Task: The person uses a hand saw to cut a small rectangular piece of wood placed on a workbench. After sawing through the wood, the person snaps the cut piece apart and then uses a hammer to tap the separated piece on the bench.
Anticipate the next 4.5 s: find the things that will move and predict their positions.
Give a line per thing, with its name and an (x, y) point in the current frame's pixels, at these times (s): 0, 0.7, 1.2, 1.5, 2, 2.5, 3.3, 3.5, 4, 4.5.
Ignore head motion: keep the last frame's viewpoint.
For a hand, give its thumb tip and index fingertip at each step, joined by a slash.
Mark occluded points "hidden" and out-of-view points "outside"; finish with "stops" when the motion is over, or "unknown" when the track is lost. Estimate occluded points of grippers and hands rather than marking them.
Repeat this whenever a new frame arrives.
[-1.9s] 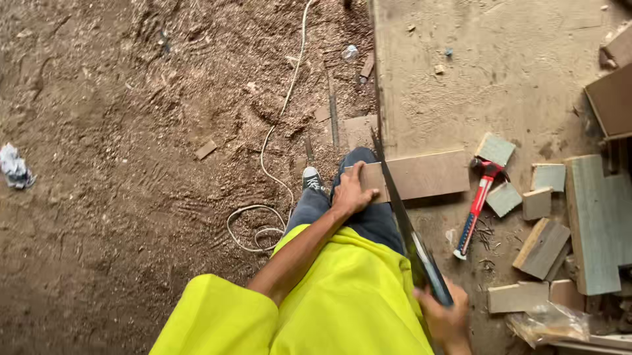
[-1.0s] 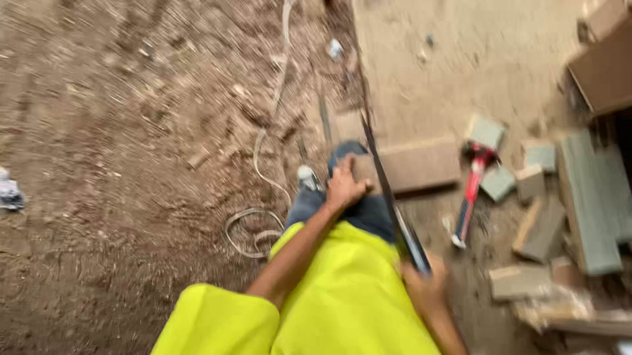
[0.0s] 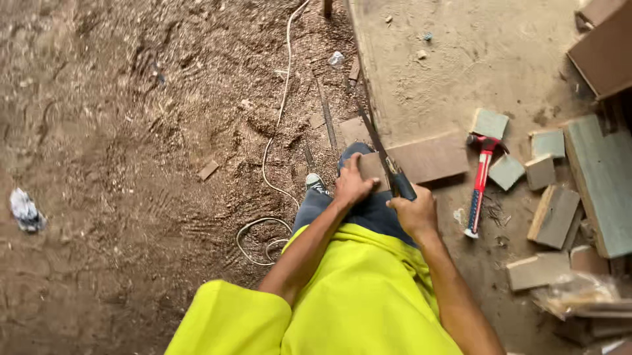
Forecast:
hand saw with black handle: (383, 158) (410, 221) (396, 176) (396, 197) (411, 221) (440, 235) (393, 170) (395, 164) (466, 128) (464, 161)
rectangular brown plywood board: (418, 161) (415, 165) (414, 151) (411, 157) (413, 161) (411, 155) (410, 155) (413, 158) (416, 170) (414, 180)
left hand: (376, 178)/(356, 150) (377, 177)/(356, 148) (375, 175)/(355, 147) (375, 175)/(353, 147) (375, 178)/(356, 150) (374, 176)/(354, 149) (376, 183)/(355, 158) (377, 182)/(355, 159) (374, 184)/(384, 177) (379, 200)/(384, 168)
right hand: (390, 201)/(400, 202) (425, 276)/(435, 280) (407, 230)/(419, 238) (408, 242)/(418, 248) (426, 275)/(431, 276) (457, 288)/(475, 299) (406, 208)/(414, 212) (409, 211)/(419, 215) (470, 208)/(482, 216) (467, 229)/(478, 239)

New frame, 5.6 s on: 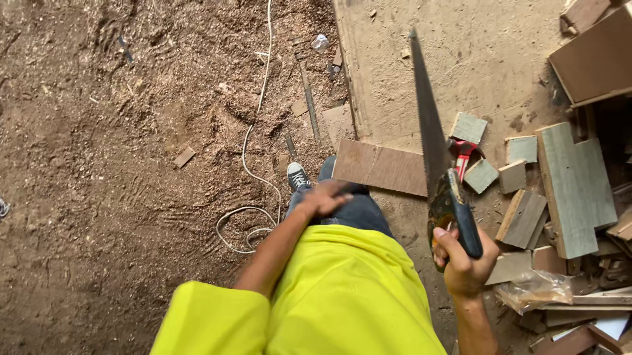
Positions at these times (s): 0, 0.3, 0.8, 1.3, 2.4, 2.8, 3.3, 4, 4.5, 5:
hand saw with black handle: (436, 163) (429, 158) (414, 171) (375, 183) (406, 242) (366, 170) (368, 167) (368, 178) (380, 183) (372, 239)
rectangular brown plywood board: (390, 169) (390, 169) (396, 169) (381, 154) (385, 158) (392, 159) (394, 156) (386, 147) (393, 155) (390, 143)
left hand: (350, 200)/(349, 187) (344, 194)/(343, 182) (359, 144)/(346, 131) (352, 182)/(330, 158) (358, 191)/(341, 161) (360, 191)/(342, 162) (361, 190)/(342, 160) (359, 184)/(342, 154) stops
right hand: (440, 234)/(447, 242) (435, 239)/(445, 246) (425, 232)/(432, 243) (395, 238)/(402, 238) (423, 292)/(433, 278) (371, 208)/(385, 212) (377, 207)/(387, 212) (385, 226)/(393, 227) (395, 221)/(402, 226) (412, 312)/(417, 299)

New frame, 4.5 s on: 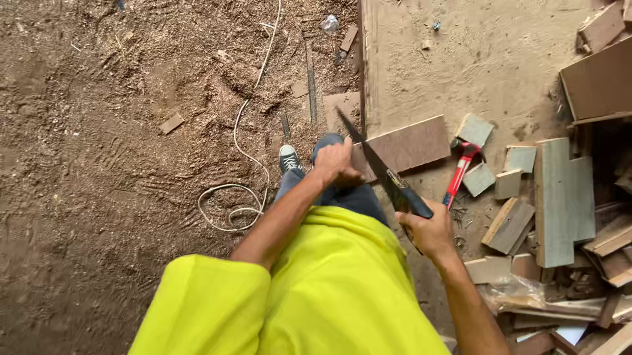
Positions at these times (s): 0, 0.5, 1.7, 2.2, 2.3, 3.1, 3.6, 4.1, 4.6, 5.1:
hand saw with black handle: (385, 176) (377, 229) (399, 191) (414, 211) (400, 198) (387, 185) (385, 172) (382, 166) (379, 165) (394, 182)
rectangular brown plywood board: (400, 149) (396, 136) (390, 133) (395, 127) (398, 146) (397, 138) (399, 130) (402, 139) stops
right hand: (396, 214)/(403, 219) (413, 302)/(417, 290) (415, 246)/(426, 246) (428, 269)/(442, 258) (406, 236)/(420, 238) (391, 239)/(399, 235) (388, 221)/(401, 220) (383, 210)/(394, 210) (390, 212)/(400, 208) (406, 225)/(413, 223)

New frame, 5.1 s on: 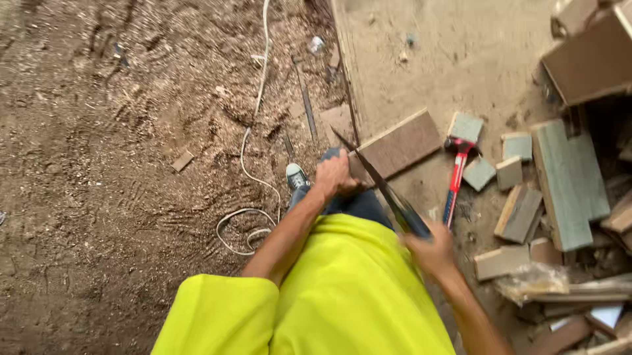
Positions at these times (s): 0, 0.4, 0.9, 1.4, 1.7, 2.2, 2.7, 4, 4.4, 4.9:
hand saw with black handle: (388, 194) (414, 240) (411, 235) (412, 245) (377, 178) (382, 190) (386, 203) (380, 185) (375, 178) (371, 171)
rectangular brown plywood board: (393, 149) (395, 152) (393, 153) (392, 157) (396, 150) (395, 150) (391, 156) (389, 144) (393, 148) (388, 136)
left hand: (358, 186)/(340, 161) (363, 189)/(342, 160) (361, 186)/(342, 157) (362, 186)/(341, 160) (362, 186)/(343, 160) (363, 186)/(342, 160) (358, 184)/(342, 156) (360, 184)/(341, 158) (358, 181)/(341, 155) (358, 177)/(338, 149)
right hand: (404, 236)/(411, 233) (430, 302)/(445, 304) (419, 285)/(433, 290) (433, 304)/(447, 302) (391, 224)/(409, 226) (395, 237)/(399, 230) (410, 250)/(414, 234) (390, 233)/(399, 227) (390, 219)/(397, 209) (388, 214)/(399, 210)

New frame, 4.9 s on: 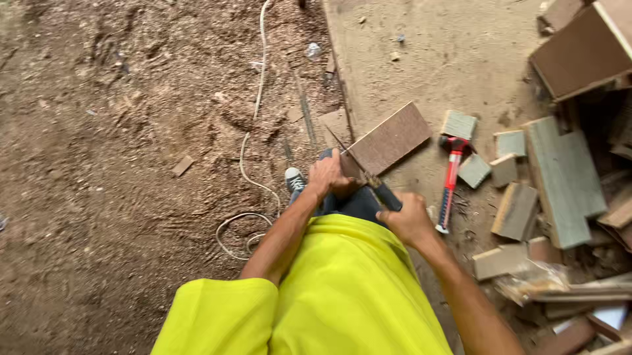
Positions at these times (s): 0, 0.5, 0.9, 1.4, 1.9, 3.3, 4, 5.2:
hand saw with black handle: (367, 176) (367, 185) (389, 219) (407, 222) (499, 150) (516, 216) stops
rectangular brown plywood board: (384, 142) (381, 148) (384, 159) (383, 148) (377, 152) (447, 171) (425, 233) (442, 156)
left hand: (356, 183)/(336, 156) (354, 186)/(334, 162) (356, 190)/(334, 163) (356, 185)/(335, 159) (348, 153)/(335, 156) (404, 129)/(370, 131) (412, 174)/(365, 162) (408, 82)/(369, 102)
right hand: (384, 217)/(395, 213) (384, 229)/(390, 220) (397, 263)/(403, 242) (433, 271)/(445, 265) (496, 203)/(503, 208) (430, 134)/(451, 157) (449, 155)/(429, 161) (437, 136)/(474, 135)

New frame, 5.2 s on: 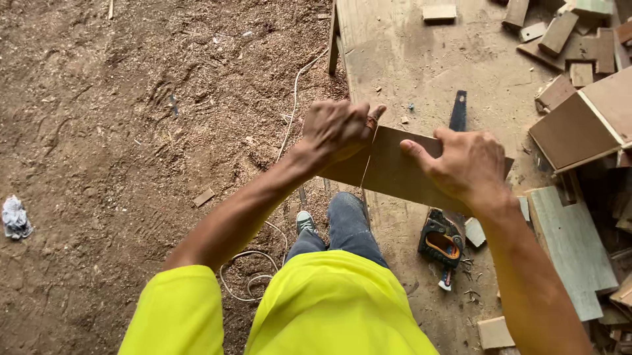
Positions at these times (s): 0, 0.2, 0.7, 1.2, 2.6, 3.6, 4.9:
rectangular brown plywood board: (415, 170) (424, 172) (424, 183) (425, 184) (425, 198) (428, 206) (452, 264)
small brown plywood piece: hidden hidden hidden hidden (358, 195) (366, 208) (313, 162)
left hand: (383, 111)/(356, 128) (388, 112)/(363, 131) (397, 132)/(369, 142) (396, 133)/(372, 143) (392, 162)/(383, 171) (367, 152)/(364, 181) (338, 134)/(329, 158)
right hand: (406, 149)/(441, 155) (404, 129)/(425, 152) (407, 138)/(421, 163) (408, 140)/(425, 167) (399, 164)/(407, 178) (412, 160)/(422, 190) (401, 222)/(398, 233)

